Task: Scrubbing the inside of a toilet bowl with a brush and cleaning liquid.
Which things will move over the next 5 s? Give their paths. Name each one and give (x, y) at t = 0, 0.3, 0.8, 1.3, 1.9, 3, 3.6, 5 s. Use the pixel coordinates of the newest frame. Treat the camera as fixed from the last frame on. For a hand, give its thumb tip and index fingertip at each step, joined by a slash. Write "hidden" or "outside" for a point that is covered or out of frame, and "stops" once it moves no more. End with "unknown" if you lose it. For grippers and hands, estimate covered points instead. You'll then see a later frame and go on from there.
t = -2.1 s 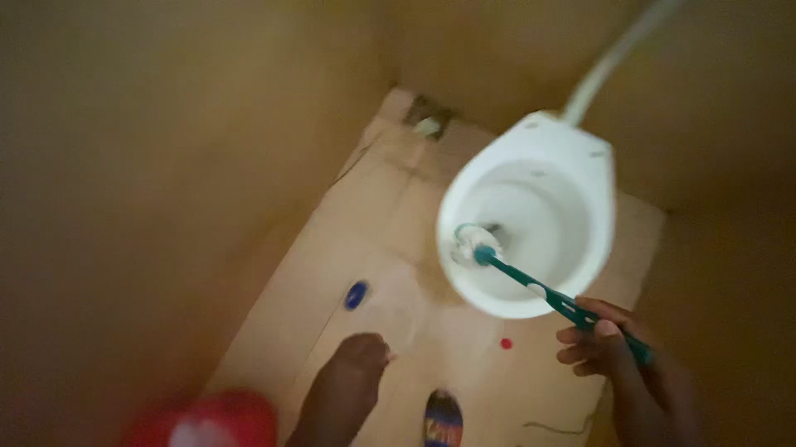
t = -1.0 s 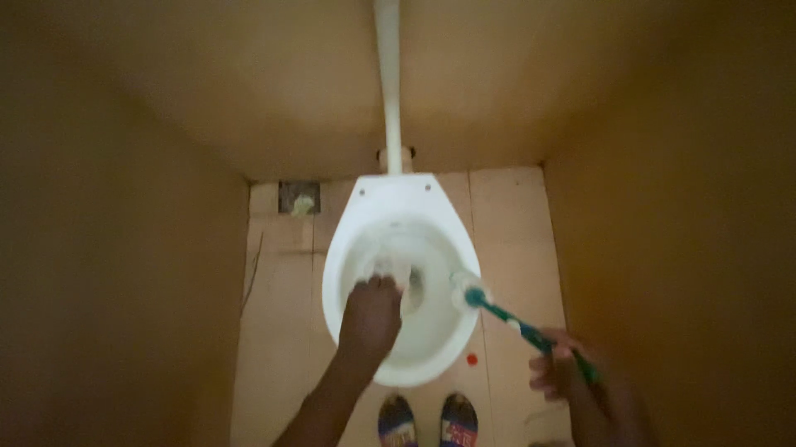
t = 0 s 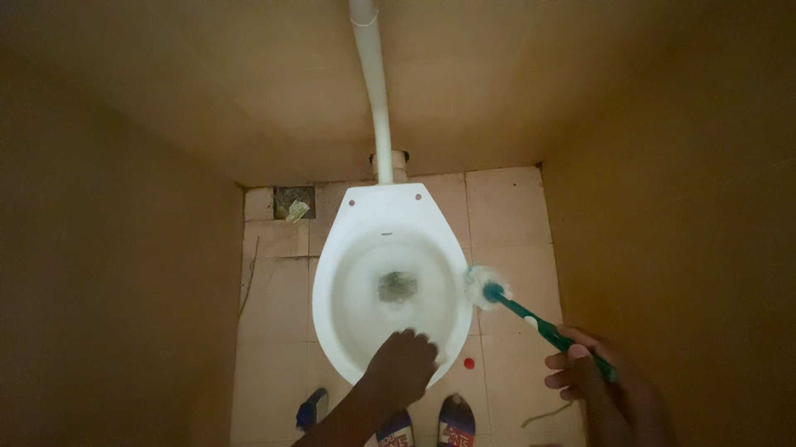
green toilet brush with white bristles: (534, 322) (524, 337) (489, 339) (528, 279) (443, 360) outside (323, 410) (424, 294)
clear plastic cup: (427, 348) (393, 320) (336, 368) outside outside hidden hidden hidden
left hand: (434, 371)/(422, 363) (403, 343)/(392, 341) (329, 347)/(322, 353) outside outside outside (280, 441)/(265, 415) (385, 379)/(382, 363)
right hand: (579, 334)/(567, 340) (565, 340)/(554, 347) (529, 344)/(517, 350) (618, 321)/(603, 321) (485, 357)/(481, 349) outside (344, 419)/(349, 395) (448, 317)/(436, 330)

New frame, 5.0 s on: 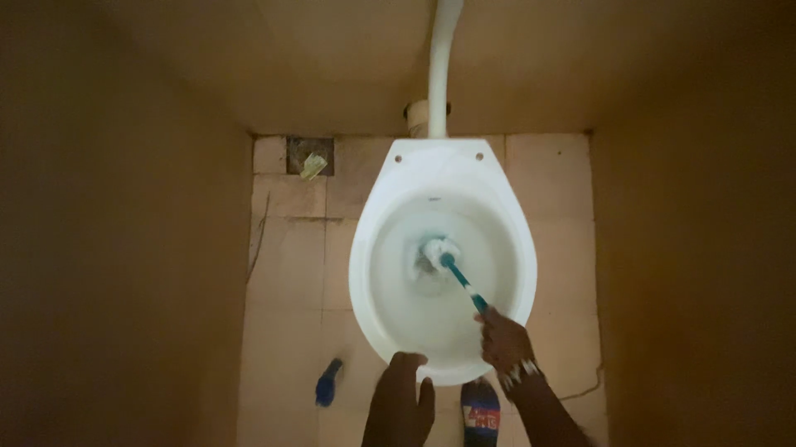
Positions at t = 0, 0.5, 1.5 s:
green toilet brush with white bristles: (463, 281) (447, 260) (423, 282)
left hand: (428, 380)/(423, 361) (413, 371)/(406, 350) (456, 311)/(446, 307)
right hand: (491, 308)/(475, 322) (474, 280)/(463, 289) (454, 305)/(462, 320)

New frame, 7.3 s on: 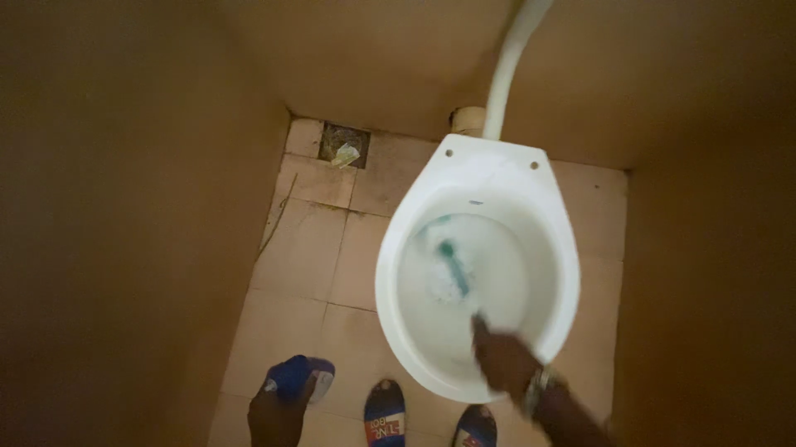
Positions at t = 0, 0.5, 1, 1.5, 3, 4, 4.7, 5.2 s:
green toilet brush with white bristles: (461, 281) (469, 279) (503, 276) hidden (459, 266) (465, 265) (442, 329) (460, 320)
blue cleaner bottle: (302, 377) (302, 377) (312, 328) (322, 334) stops
left hand: (312, 374)/(294, 363) (313, 337)/(307, 333) (323, 329)/(306, 322) (327, 344)/(303, 333) (486, 320)/(466, 314) (478, 319)/(472, 312) (473, 351)/(469, 346) (474, 376)/(465, 365)
right hand: (482, 315)/(482, 352) (484, 327)/(488, 346) (537, 349)/(539, 360) unknown

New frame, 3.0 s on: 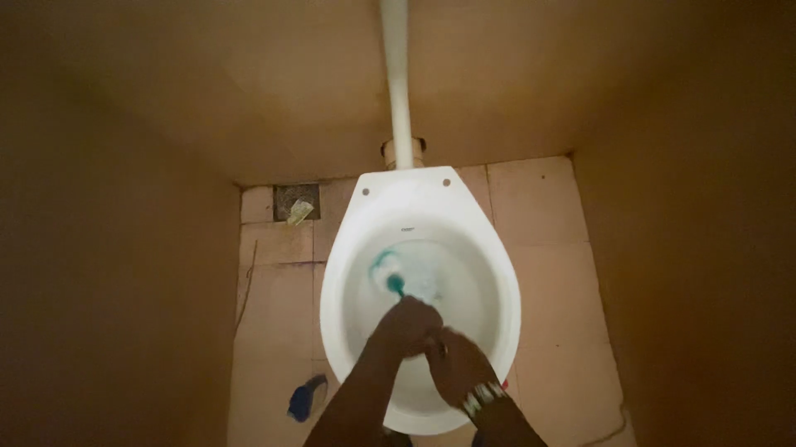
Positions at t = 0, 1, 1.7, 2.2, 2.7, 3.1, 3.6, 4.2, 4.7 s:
green toilet brush with white bristles: (403, 296) (414, 292) (404, 363) (415, 351) (419, 278) (445, 285) (455, 286) (465, 292) (466, 288)
left hand: (444, 343)/(425, 341) (440, 342)/(434, 337) (443, 377)/(438, 372) (445, 404)/(434, 395) (448, 324)/(444, 318) (438, 345)/(423, 317) (395, 340)/(398, 337) (425, 385)/(421, 364) (427, 376)/(417, 356)
right hand: (431, 338)/(437, 347) (433, 337)/(438, 348) (435, 382)/(440, 379) (455, 404)/(453, 397) (431, 336)/(431, 326) (474, 314)/(464, 316) (488, 321)/(481, 322) (495, 311)/(478, 309) (505, 301)/(488, 311)

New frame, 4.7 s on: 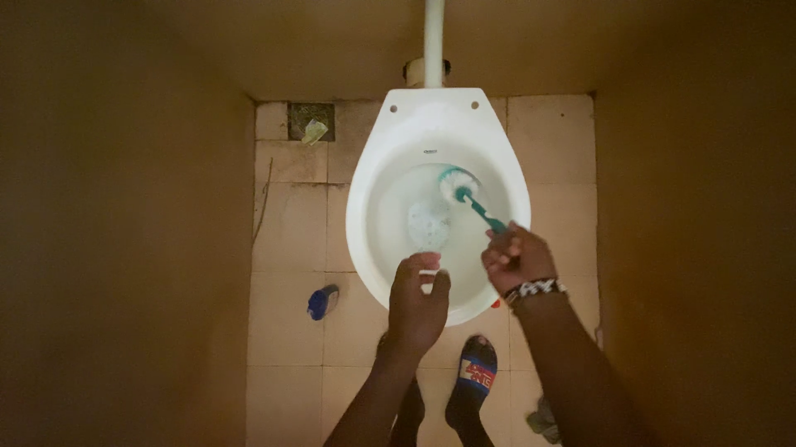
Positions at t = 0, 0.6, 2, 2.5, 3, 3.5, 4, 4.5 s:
green toilet brush with white bristles: (480, 210) (465, 219) (465, 227) (459, 210) (435, 212) (421, 219) (421, 236) (453, 267)
left hand: (444, 276)/(436, 260) (456, 269)/(445, 254) (441, 264)/(432, 252) (407, 289)/(399, 276) (389, 290)/(383, 276) (372, 296)/(366, 284) stops
right hand: (514, 223)/(498, 231) (493, 231)/(492, 237) (478, 253)/(467, 265) (465, 236)/(464, 243) (452, 234)/(464, 242) (439, 241)/(455, 252) (436, 272)/(458, 275) (467, 306)/(472, 316)

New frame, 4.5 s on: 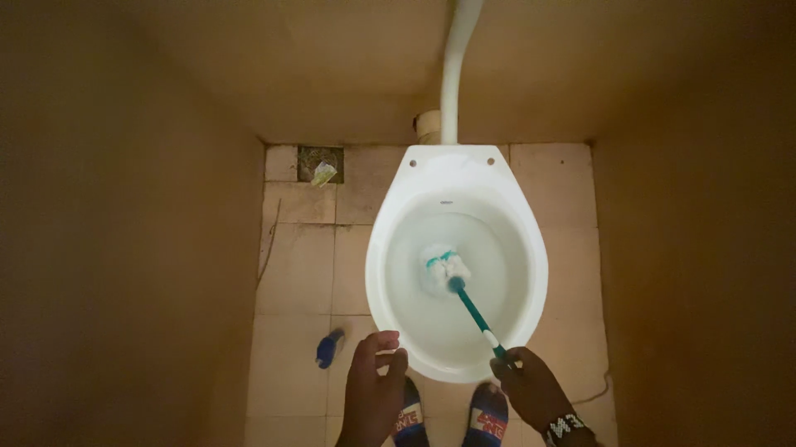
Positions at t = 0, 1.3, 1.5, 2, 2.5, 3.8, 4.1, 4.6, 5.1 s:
green toilet brush with white bristles: (478, 318) (419, 272) (430, 246) (429, 257) (423, 283) (479, 265) (489, 261) (492, 282) (489, 272)
left hand: (403, 353)/(396, 338) (415, 274)/(431, 289) (420, 276)/(434, 289) (423, 282)/(435, 291) (410, 296)/(429, 302) (488, 334)/(478, 320) (464, 325)/(453, 309) (473, 304)/(457, 283) (481, 276)/(485, 256)
right hand: (495, 359)/(499, 369) (483, 297)/(478, 307) (485, 322)/(482, 328) (437, 345)/(439, 337) (434, 327)/(442, 327) (501, 285)/(493, 276) (493, 276)/(491, 277) (498, 288)/(499, 282) (494, 268)/(487, 266)

